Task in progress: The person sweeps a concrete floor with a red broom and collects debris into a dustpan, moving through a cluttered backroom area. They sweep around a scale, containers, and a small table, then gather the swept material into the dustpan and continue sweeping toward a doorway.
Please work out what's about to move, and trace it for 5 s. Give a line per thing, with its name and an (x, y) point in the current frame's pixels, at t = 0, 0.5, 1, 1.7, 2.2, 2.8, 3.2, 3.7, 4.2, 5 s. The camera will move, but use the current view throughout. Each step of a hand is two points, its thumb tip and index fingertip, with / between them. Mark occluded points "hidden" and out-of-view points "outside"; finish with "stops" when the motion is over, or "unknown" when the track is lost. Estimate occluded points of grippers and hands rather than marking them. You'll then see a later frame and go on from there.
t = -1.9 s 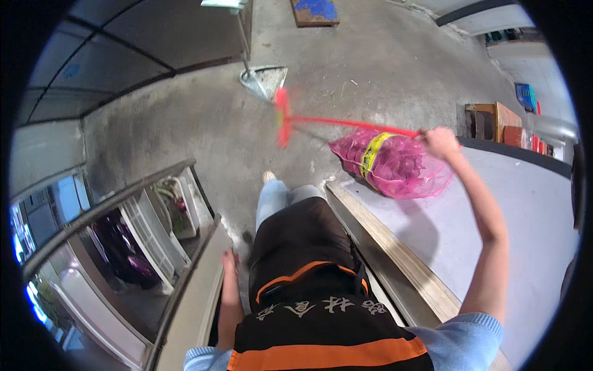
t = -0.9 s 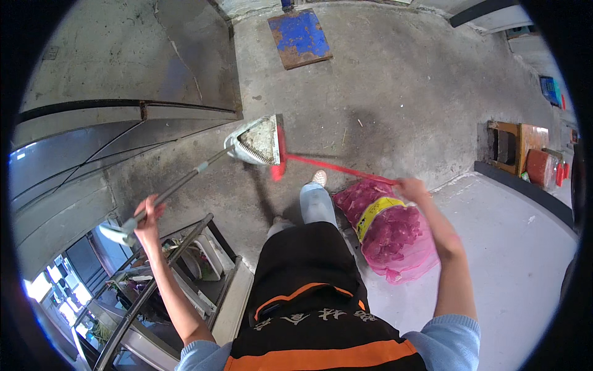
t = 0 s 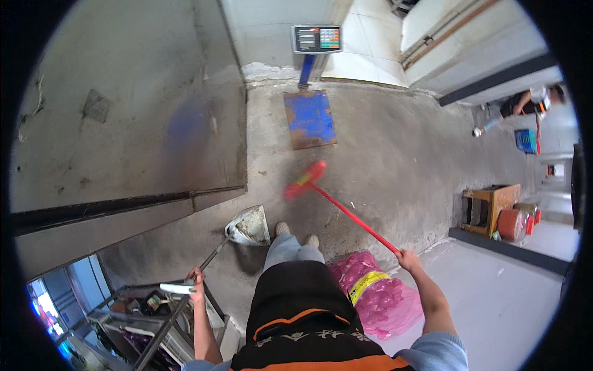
red broom: (343, 209) (310, 121) (294, 114) (296, 112) (305, 149) (307, 206) (301, 211) (382, 245) (376, 238) (354, 197)
long-handled pale dustpan: (246, 228) (246, 226) (247, 221) (247, 221) (247, 221) (246, 227) (250, 230) (256, 247) (280, 249) (280, 223)
left hand: (190, 273)/(195, 270) (207, 279)/(203, 280) (248, 306)/(247, 309) (243, 291)/(242, 291) (249, 287)/(249, 287) (210, 271)/(203, 268) (208, 266)/(207, 262) (189, 298)/(189, 293) (197, 299)/(200, 297) (207, 257)/(206, 253)
right hand: (395, 252)/(400, 255) (370, 150)/(375, 154) (329, 143)/(336, 154) (331, 141)/(337, 147) (358, 177)/(365, 189) (345, 262)/(347, 261) (343, 258)/(347, 261) (421, 286)/(424, 285) (417, 261)/(417, 260) (387, 237)/(386, 239)

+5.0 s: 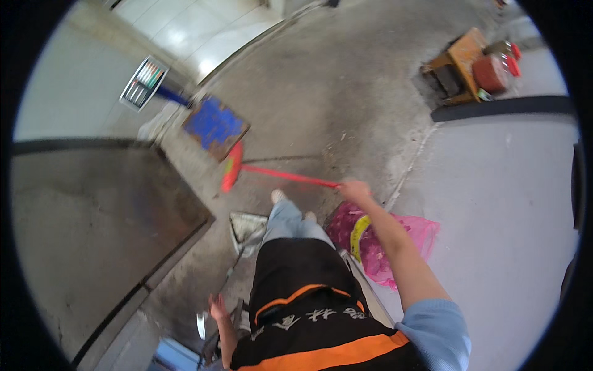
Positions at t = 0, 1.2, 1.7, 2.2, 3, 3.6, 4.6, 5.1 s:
red broom: (280, 174) (331, 105) (318, 90) (313, 69) (235, 65) (367, 65) (361, 17) (348, 21)
long-handled pale dustpan: (246, 234) (236, 164) (216, 156) (204, 163) (201, 160) (230, 101) (242, 82) (242, 83)
left hand: (209, 299)/(210, 295) (162, 267)/(171, 264) (159, 248)/(167, 246) (169, 246)/(176, 246) (156, 255)/(165, 251) (129, 142)/(138, 150) (193, 62)/(192, 70) (193, 92)/(190, 103)
right hand: (340, 189)/(344, 188) (403, 142)/(404, 142) (372, 120)/(379, 128) (374, 74)/(385, 84) (286, 70)/(293, 74) (432, 94)/(437, 101) (386, 51)/(389, 58) (373, 45)/(375, 56)

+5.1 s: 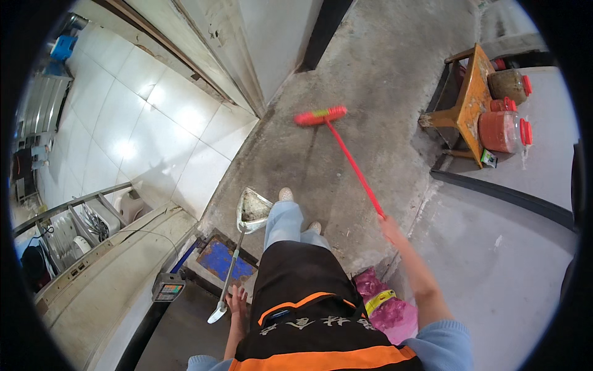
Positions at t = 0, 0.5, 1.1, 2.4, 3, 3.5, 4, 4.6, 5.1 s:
red broom: (350, 159) (341, 170) (403, 167) (444, 103) (420, 161) (370, 244) (369, 262) (341, 262) (353, 246)
left hand: (233, 289)/(232, 287) (247, 280)/(248, 280) (264, 243)/(262, 244) (288, 246)/(285, 249) (271, 266)/(269, 267) (237, 292)/(236, 292) (208, 282)/(192, 279) (202, 264)/(198, 264) (208, 266)/(208, 263)
right hand: (379, 214)/(379, 221) (374, 223)/(375, 230) (417, 230)/(413, 239) (441, 125)/(437, 137) (424, 210)/(420, 221) (370, 292)/(367, 304) (358, 307)/(361, 309) (352, 307)/(349, 315) (368, 296)/(367, 298)

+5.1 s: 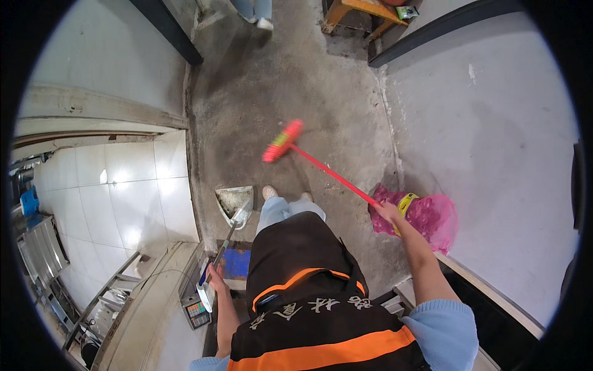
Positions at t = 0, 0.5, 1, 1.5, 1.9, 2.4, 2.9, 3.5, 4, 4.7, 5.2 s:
red broom: (326, 170) (355, 100) (377, 104) (393, 75) (385, 182) (431, 199) (422, 219) (383, 204) (350, 209) (365, 182) (377, 149)
long-handled pale dustpan: (236, 207) (235, 173) (257, 120) (287, 83) (288, 95) (295, 123) (311, 153) (310, 163) (292, 149) (347, 121) (363, 125)
left hand: (210, 265)/(211, 263) (200, 224)/(201, 224) (200, 139)/(203, 141) (224, 24)/(224, 32) (255, 22)/(254, 28) (271, 45)/(270, 50) (280, 79)/(278, 83) (282, 94)/(280, 99) (262, 76)/(260, 81) (368, 42)/(367, 45) (402, 65)/(402, 68)
right hand: (375, 206)/(378, 210) (392, 152)/(391, 161) (397, 148)/(399, 160) (418, 115)/(416, 131) (371, 237)/(353, 258) (410, 230)/(397, 241) (395, 251)/(380, 256) (355, 269)/(348, 277) (342, 276)/(337, 282) (315, 177)/(299, 178) (332, 134)/(319, 135)

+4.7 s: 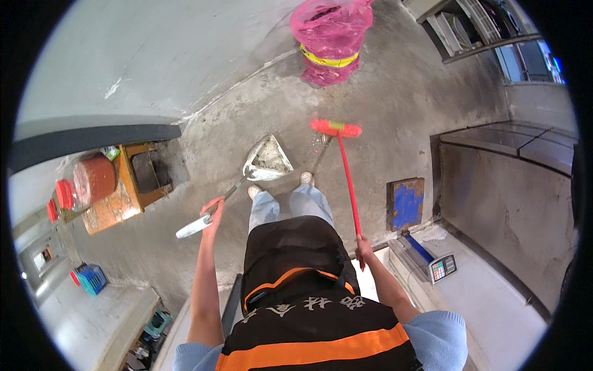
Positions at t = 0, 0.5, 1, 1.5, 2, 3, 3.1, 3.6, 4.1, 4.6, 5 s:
red broom: (349, 181) (318, 167) (332, 186) (335, 187) (283, 176) (276, 174) (292, 167) (270, 163) (301, 206) (236, 245) (185, 242)
long-handled pale dustpan: (265, 161) (257, 144) (245, 143) (256, 134) (253, 135) (235, 144) (234, 144) (226, 154) (209, 206) (198, 224) (166, 259)
left hand: (219, 202)/(221, 199) (229, 157)/(230, 153) (223, 148)/(223, 147) (257, 149)/(255, 150) (272, 159)/(270, 159) (237, 171)/(238, 171) (229, 169)/(229, 167) (208, 196)/(207, 191) (184, 257)/(184, 254) (201, 247)/(199, 244) (178, 278)/(177, 275)
right hand: (357, 232)/(357, 240) (325, 223)/(323, 227) (325, 235)/(318, 243) (328, 227)/(318, 234) (300, 238)/(289, 248) (299, 242)/(291, 254) (306, 226)/(301, 241) (303, 221)/(303, 235) (343, 256)/(347, 264) (260, 277)/(259, 289) (243, 270)/(249, 277)

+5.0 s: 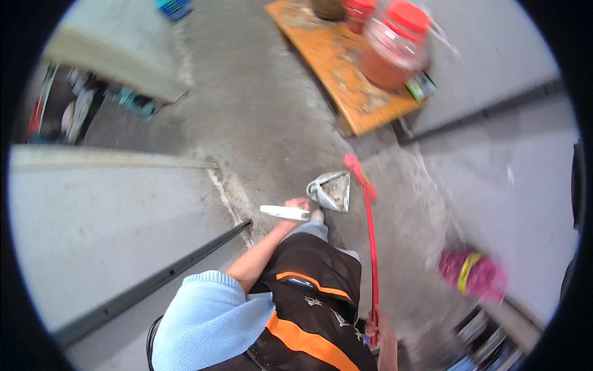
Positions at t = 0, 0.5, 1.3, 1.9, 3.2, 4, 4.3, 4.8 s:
red broom: (372, 232) (309, 122) (188, 60) (127, 93) (89, 170) (92, 209) (88, 203) (84, 233)
long-handled pale dustpan: (330, 191) (251, 142) (178, 99) (159, 126) (122, 167) (115, 187) (112, 194) (115, 192)
left hand: (307, 205)/(307, 202) (229, 182)/(230, 178) (177, 128)/(180, 129) (172, 136)/(176, 135) (132, 157)/(135, 157) (111, 160)/(115, 160) (105, 163)/(109, 163) (111, 162)/(113, 162)
right hand: (375, 308)/(374, 317) (376, 173)/(377, 173) (223, 34)/(232, 36) (141, 76)/(146, 73) (82, 143)/(84, 139) (78, 187)/(76, 180) (71, 185)/(70, 181) (75, 233)/(72, 233)

